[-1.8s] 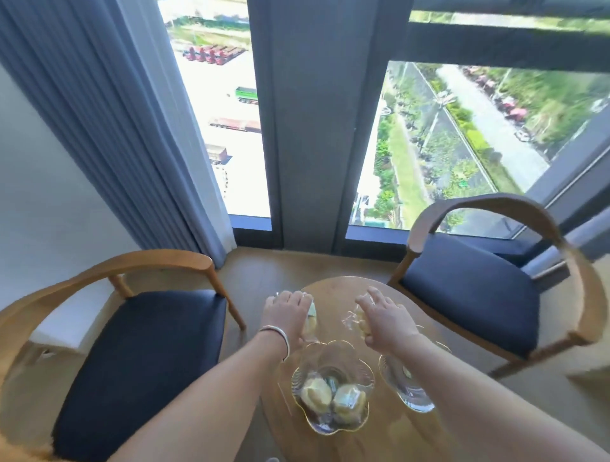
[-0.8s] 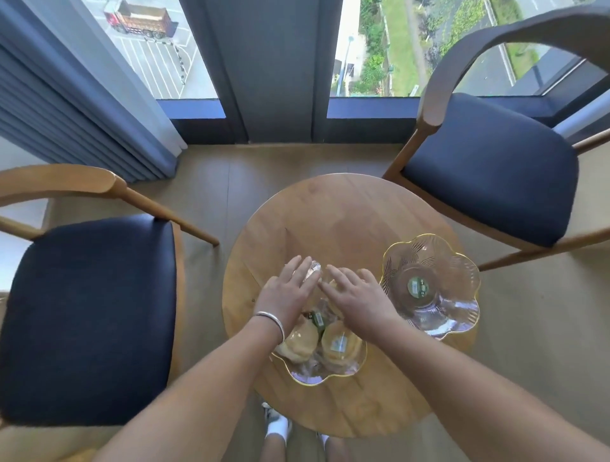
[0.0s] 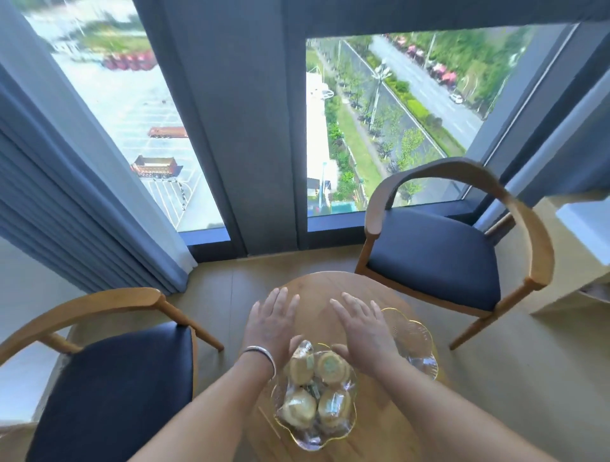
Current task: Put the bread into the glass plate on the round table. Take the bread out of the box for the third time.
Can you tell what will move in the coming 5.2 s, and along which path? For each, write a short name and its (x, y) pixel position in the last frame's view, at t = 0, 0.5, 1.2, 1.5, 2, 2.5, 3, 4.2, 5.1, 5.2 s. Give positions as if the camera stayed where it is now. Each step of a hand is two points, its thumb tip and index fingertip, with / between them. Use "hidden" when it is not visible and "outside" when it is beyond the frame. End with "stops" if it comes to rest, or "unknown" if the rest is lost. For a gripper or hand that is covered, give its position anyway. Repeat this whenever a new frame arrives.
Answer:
left hand: (305, 330)/(296, 291) (460, 337)/(465, 289) outside outside outside outside outside outside outside outside
right hand: (327, 341)/(331, 296) (495, 361)/(528, 315) outside outside outside outside outside outside outside outside

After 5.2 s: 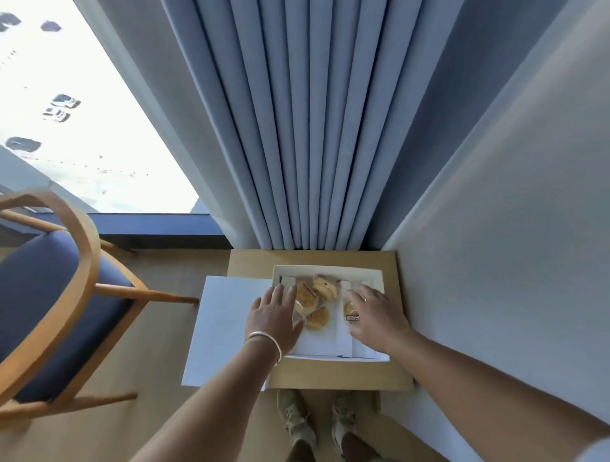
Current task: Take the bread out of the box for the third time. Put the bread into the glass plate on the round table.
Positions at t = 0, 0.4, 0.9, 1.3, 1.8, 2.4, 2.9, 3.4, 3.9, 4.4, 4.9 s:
wrapped golden bread with brown label: (305, 297) (305, 297) (311, 298) (301, 284) (239, 248) outside outside outside outside outside hidden
wrapped golden bread with brown label: (352, 311) (352, 311) (351, 311) (349, 289) (321, 235) (82, 381) outside outside outside outside outside
left hand: (305, 315)/(293, 279) (321, 307)/(310, 274) (323, 303)/(305, 277) (306, 293)/(292, 251) (241, 261)/(224, 207) outside outside outside unknown
right hand: (348, 326)/(348, 289) (361, 321)/(345, 292) (365, 319)/(348, 289) (357, 298)/(345, 264) (335, 243)/(319, 197) (114, 373)/(48, 354) outside outside outside outside outside

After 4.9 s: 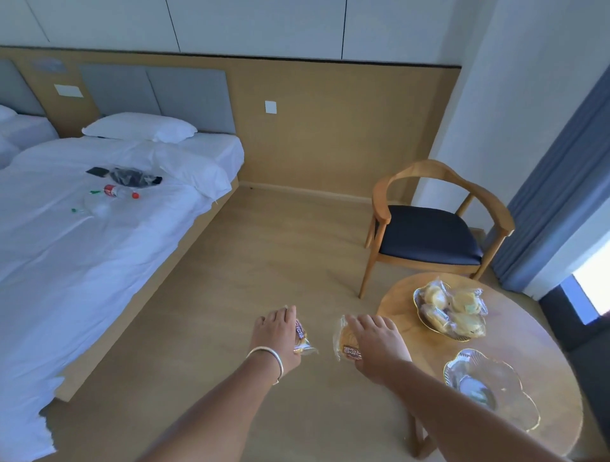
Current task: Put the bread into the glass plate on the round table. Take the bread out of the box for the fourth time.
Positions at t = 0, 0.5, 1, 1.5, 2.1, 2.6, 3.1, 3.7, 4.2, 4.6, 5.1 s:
wrapped golden bread with brown label: (300, 338) (333, 279) (415, 247) (513, 313) (475, 368) (465, 378) (487, 357) hidden hidden hidden hidden
wrapped golden bread with brown label: (349, 341) (370, 290) (448, 271) (544, 377) (480, 395) (476, 398) (485, 406) (485, 406) hidden hidden hidden
left hand: (300, 346)/(291, 306) (331, 289)/(329, 262) (408, 259)/(414, 236) (501, 330)/(527, 316) (451, 370)/(479, 372) (454, 389)/(485, 388) (511, 362)/(540, 354) outside outside unknown
right hand: (357, 354)/(347, 313) (373, 303)/(371, 270) (444, 278)/(457, 255) (535, 385)/(574, 372) (480, 405)/(506, 396) (467, 392)/(499, 398) (516, 387)/(561, 389) outside outside unknown

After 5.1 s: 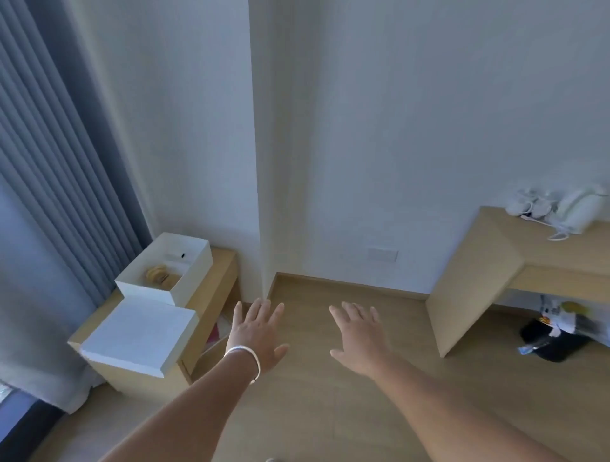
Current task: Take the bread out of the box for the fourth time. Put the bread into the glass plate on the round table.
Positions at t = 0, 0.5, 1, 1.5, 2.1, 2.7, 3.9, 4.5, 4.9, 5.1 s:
wrapped round golden bun: (169, 282) (169, 282) (169, 282) (169, 282) (169, 282) (169, 282) (163, 258) (97, 258) (124, 317) (173, 345)
wrapped yellow filled bun: (156, 274) (156, 274) (156, 274) (156, 274) (156, 274) (156, 274) (146, 248) (94, 227) (94, 289) (127, 334)
left hand: (287, 340)/(279, 299) (262, 262)/(255, 235) (250, 230)/(241, 211) (231, 216)/(219, 200) (166, 231)/(145, 222) (163, 263)/(140, 261) (168, 266)/(151, 261) (102, 268)/(69, 263) (136, 318)/(94, 339) (177, 347)/(161, 372)
right hand: (329, 346)/(331, 301) (296, 262)/(297, 233) (274, 222)/(271, 203) (253, 205)/(245, 193) (194, 214)/(178, 205) (174, 242)/(153, 243) (156, 242)/(133, 244) (104, 220)/(77, 222) (101, 275)/(69, 289) (125, 319)/(102, 344)

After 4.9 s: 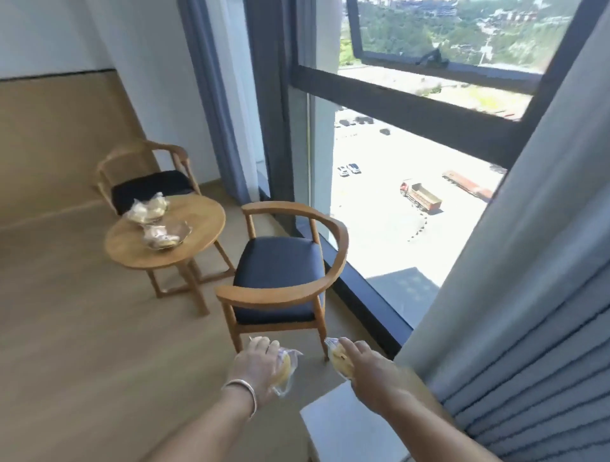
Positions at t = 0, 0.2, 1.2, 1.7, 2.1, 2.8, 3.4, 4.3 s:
wrapped round golden bun: (283, 368) (206, 387) (45, 349) (18, 283) (33, 253) (2, 229) (43, 191) (146, 188)
wrapped yellow filled bun: (340, 358) (260, 361) (99, 313) (69, 256) (71, 239) (37, 219) (71, 191) (154, 191)
left hand: (280, 380)/(277, 337) (204, 390)/(196, 363) (52, 361)/(37, 337) (23, 295)/(10, 275) (32, 264)/(24, 246) (3, 238)/outside (44, 201)/(43, 187) (145, 193)/(160, 182)
right hand: (358, 371)/(341, 335) (276, 366)/(256, 336) (119, 311)/(88, 299) (88, 256)/(64, 247) (87, 242)/(68, 231) (52, 220)/(37, 212) (85, 194)/(74, 185) (153, 198)/(166, 186)

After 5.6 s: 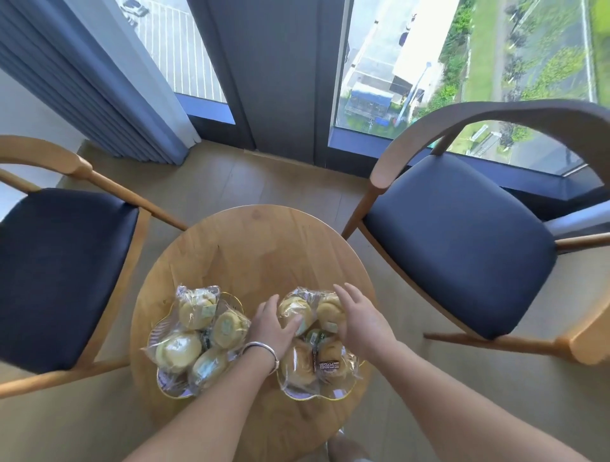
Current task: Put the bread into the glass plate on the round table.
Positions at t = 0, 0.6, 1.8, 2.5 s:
wrapped round golden bun: (296, 312) (290, 322) (288, 320) (275, 327)
wrapped yellow filled bun: (331, 312) (327, 324) (324, 318) (313, 325)
left hand: (299, 314)/(275, 293) (271, 341)/(248, 302) (286, 331)/(275, 291) (161, 379)/(135, 360)
right hand: (346, 325)/(337, 282) (330, 339)/(330, 293) (326, 351)/(328, 311) (272, 375)/(278, 336)

